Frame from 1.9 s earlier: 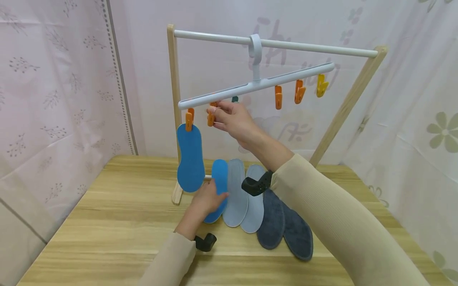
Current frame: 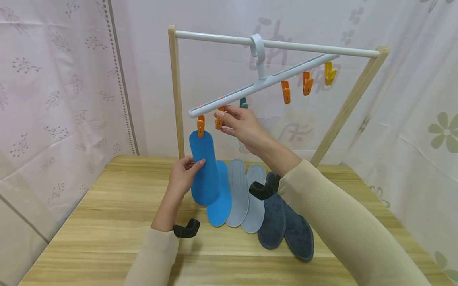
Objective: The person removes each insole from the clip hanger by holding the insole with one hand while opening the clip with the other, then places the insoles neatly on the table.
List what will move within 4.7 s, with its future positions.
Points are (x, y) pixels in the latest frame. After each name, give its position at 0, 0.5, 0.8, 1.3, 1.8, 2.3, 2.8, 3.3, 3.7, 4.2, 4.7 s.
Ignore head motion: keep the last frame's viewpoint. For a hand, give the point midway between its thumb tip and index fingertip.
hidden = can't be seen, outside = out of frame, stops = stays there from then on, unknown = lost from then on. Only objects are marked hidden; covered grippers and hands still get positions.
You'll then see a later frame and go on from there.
blue insole: (205, 168) (203, 174) (204, 175) (203, 175) (200, 175) (199, 175) (198, 175) (200, 175) (199, 177) stops
right hand: (225, 110) (226, 109) (228, 109) (235, 113) (224, 128) (214, 124) (223, 120) (213, 118) (210, 118) (210, 115) (211, 113)

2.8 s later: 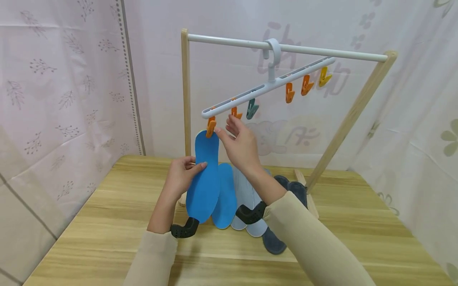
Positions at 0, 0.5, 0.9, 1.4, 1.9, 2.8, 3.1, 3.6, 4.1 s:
blue insole: (205, 176) (206, 177) (206, 178) (206, 178) (204, 179) (203, 184) (203, 187) (204, 190) (204, 193)
left hand: (212, 162) (214, 163) (214, 163) (214, 164) (213, 165) (211, 175) (211, 176) (211, 177) (211, 181)
right hand: (230, 122) (221, 120) (218, 120) (217, 118) (218, 115) (218, 117) stops

